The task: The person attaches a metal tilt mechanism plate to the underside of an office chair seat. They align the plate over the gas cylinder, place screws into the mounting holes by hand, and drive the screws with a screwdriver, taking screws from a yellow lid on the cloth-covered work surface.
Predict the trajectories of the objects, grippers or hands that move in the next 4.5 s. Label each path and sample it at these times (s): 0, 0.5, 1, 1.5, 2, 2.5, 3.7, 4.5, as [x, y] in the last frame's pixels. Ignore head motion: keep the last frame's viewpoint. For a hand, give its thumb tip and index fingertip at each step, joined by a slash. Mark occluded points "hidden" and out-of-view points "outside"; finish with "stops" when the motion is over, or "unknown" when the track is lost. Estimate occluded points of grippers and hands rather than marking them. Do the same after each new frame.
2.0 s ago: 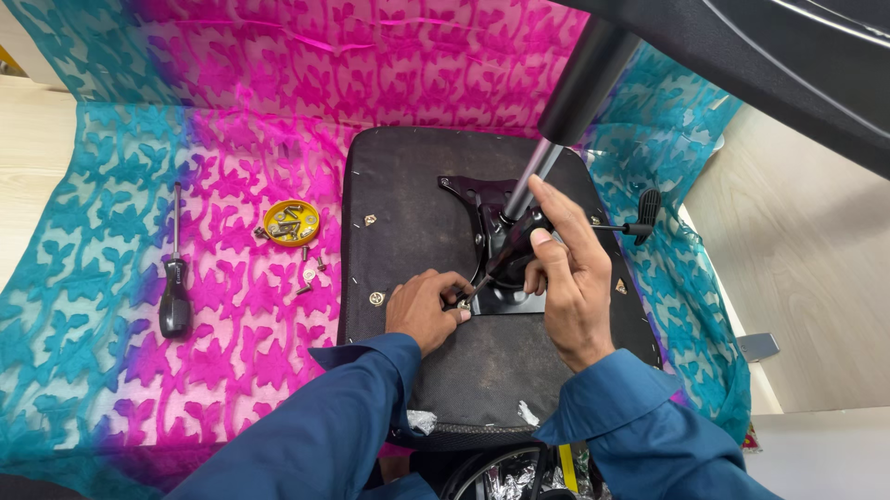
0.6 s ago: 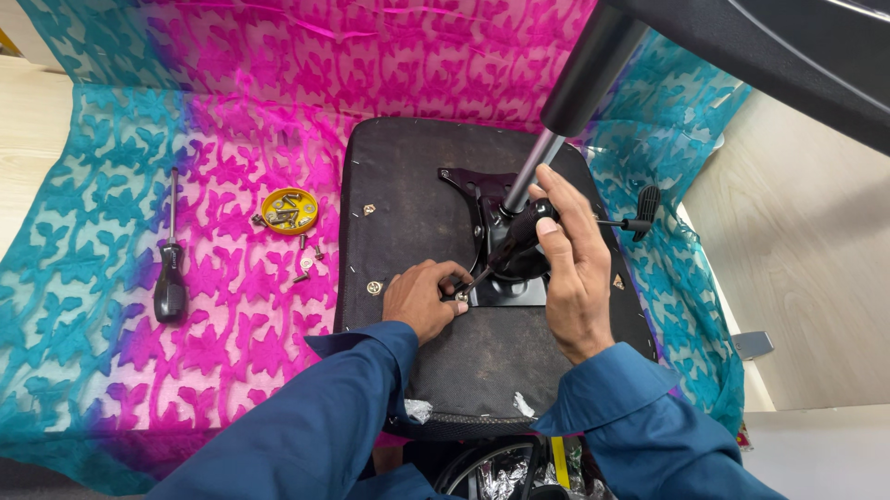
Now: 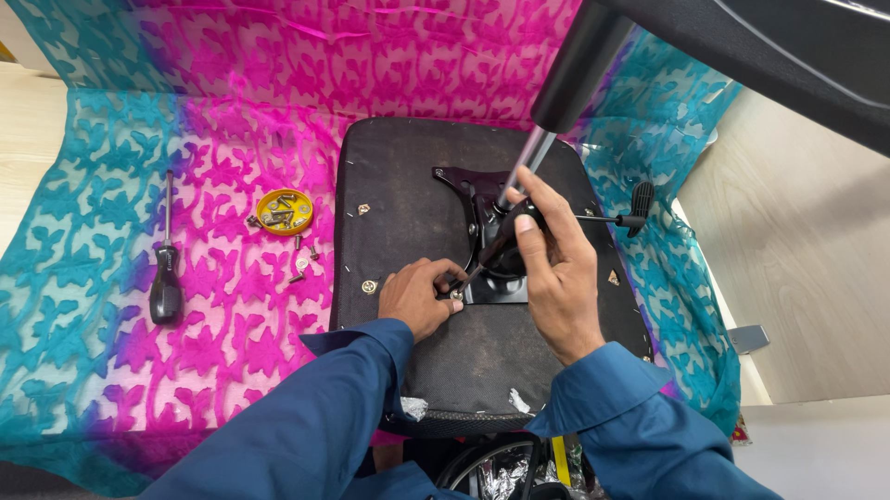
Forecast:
right hand: [523, 222]/[524, 176] [511, 216]/[510, 178] [503, 223]/[504, 194] [506, 220]/[511, 189] [504, 218]/[511, 192] [502, 220]/[510, 201] [517, 212]/[515, 182] [532, 208]/[530, 161]

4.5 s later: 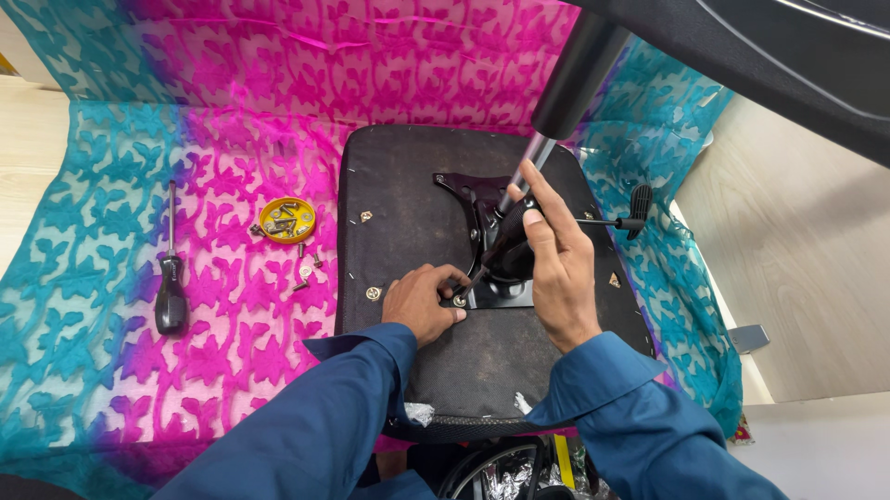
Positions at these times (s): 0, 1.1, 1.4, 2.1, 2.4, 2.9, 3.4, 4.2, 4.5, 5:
right hand: [531, 213]/[528, 167] [500, 219]/[511, 194] [531, 215]/[538, 167] [506, 221]/[511, 180] [528, 221]/[521, 179] [530, 214]/[525, 179] [520, 216]/[518, 194] [534, 223]/[531, 185] [513, 219]/[512, 197] [514, 218]/[518, 194]

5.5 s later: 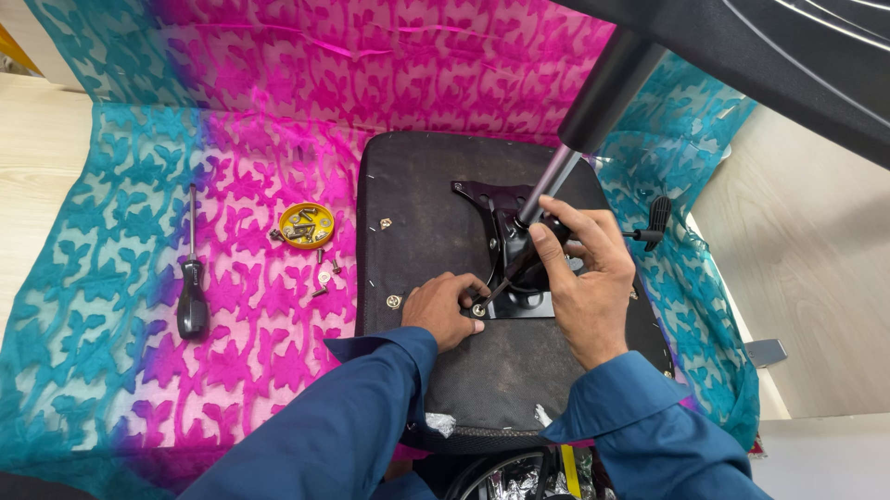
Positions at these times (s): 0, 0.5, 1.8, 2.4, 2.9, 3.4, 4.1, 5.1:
black-handled Phillips screwdriver: [519, 262] [517, 260] [518, 262] [514, 256] [520, 258] [509, 261] [514, 262] [502, 244]
left hand: [482, 330]/[485, 299] [480, 329]/[484, 298] [482, 329]/[485, 297] [480, 329]/[483, 297] [479, 325]/[482, 293] [478, 327]/[480, 295] [477, 327]/[482, 295] [433, 277]/[422, 245]
right hand: [535, 232]/[543, 201] [538, 233]/[547, 191] [539, 233]/[541, 191] [531, 234]/[533, 188] [548, 231]/[553, 184] [523, 235]/[525, 201] [530, 240]/[540, 190] [505, 262]/[532, 262]

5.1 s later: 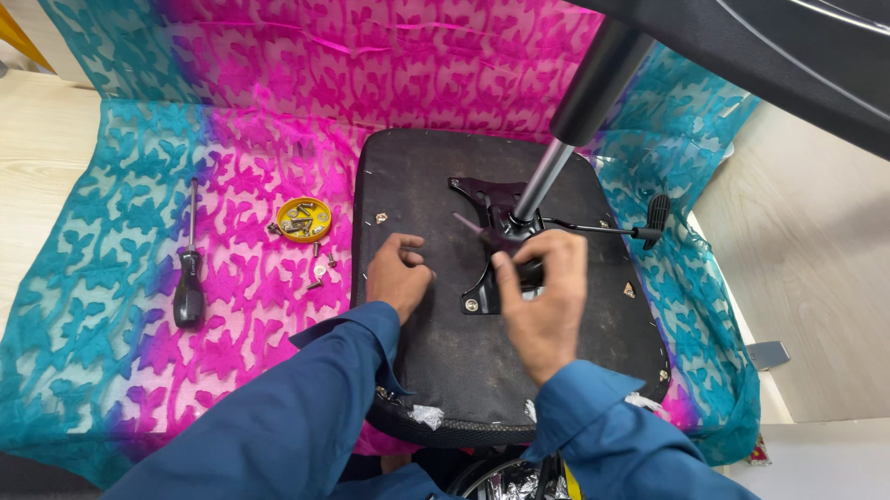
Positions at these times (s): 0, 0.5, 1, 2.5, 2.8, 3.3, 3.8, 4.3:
black-handled Phillips screwdriver: [496, 242] [443, 281] [446, 289] stops
flat silver washer: [320, 269] hidden hidden [464, 233] [451, 210] [457, 180] [454, 183] [459, 189]
left hand: [429, 274]/[419, 243] [351, 247]/[347, 235] [327, 278]/[308, 266] [455, 232]/[463, 231] [442, 213]/[446, 205] [453, 187]/[450, 181] [449, 190]/[451, 183] [450, 193]/[454, 189]
right hand: [497, 259]/[523, 259] [433, 325]/[441, 315] [445, 283]/[452, 277] [478, 237]/[469, 231] [507, 224]/[499, 216] [539, 226]/[530, 219] [526, 234]/[517, 229] [530, 239]/[521, 236]

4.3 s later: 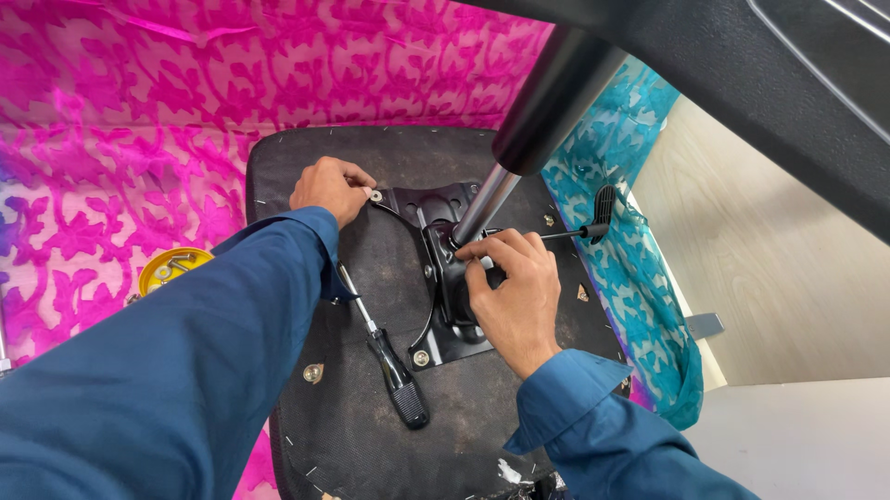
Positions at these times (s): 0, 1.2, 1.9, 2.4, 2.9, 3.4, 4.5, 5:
silver screw: hidden hidden hidden hidden [308, 171] [374, 167] [373, 182] [374, 185]
left hand: [366, 191]/[370, 185] [375, 199]/[374, 190] [202, 231]/[197, 223] [183, 284]/[183, 254] [310, 174]/[320, 156] [381, 176]/[371, 166] [377, 184]/[371, 173] [379, 186]/[376, 179]

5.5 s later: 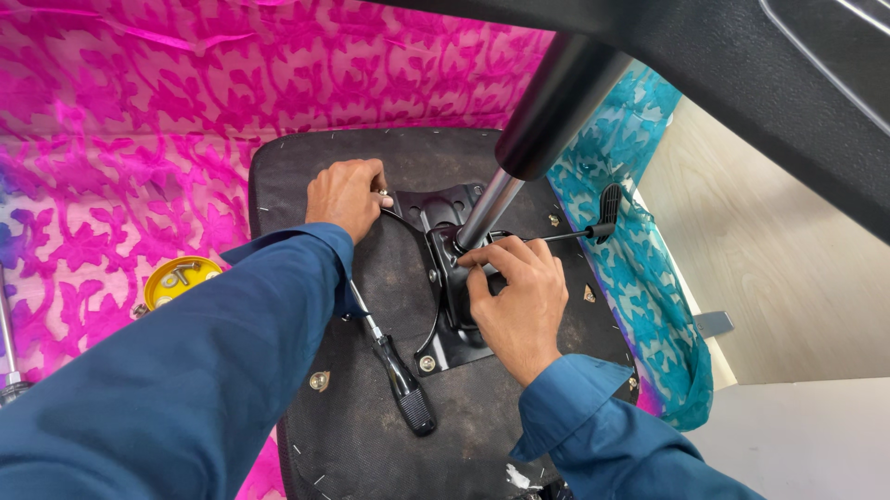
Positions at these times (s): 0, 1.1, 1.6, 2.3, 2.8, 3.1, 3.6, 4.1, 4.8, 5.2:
black-handled Phillips screwdriver: [384, 347] [382, 360] [424, 242] [416, 130] [418, 131] [415, 132] stops
left hand: [388, 194]/[377, 191] [361, 210]/[377, 179] [372, 146]/[375, 168] [384, 204]/[376, 167] [385, 207]/[378, 187] [387, 201]/[377, 188] [387, 200]/[378, 189] [386, 201]/[377, 191] [381, 208]/[379, 191] [381, 210]/[378, 195]
right hand: [477, 269]/[465, 266] [375, 388]/[361, 316] [423, 243]/[409, 213] [401, 92]/[444, 33] [414, 93]/[437, 43] [410, 97]/[432, 50] [407, 102]/[428, 59] [399, 100]/[422, 52] [413, 87]/[423, 38] [404, 83]/[411, 35]

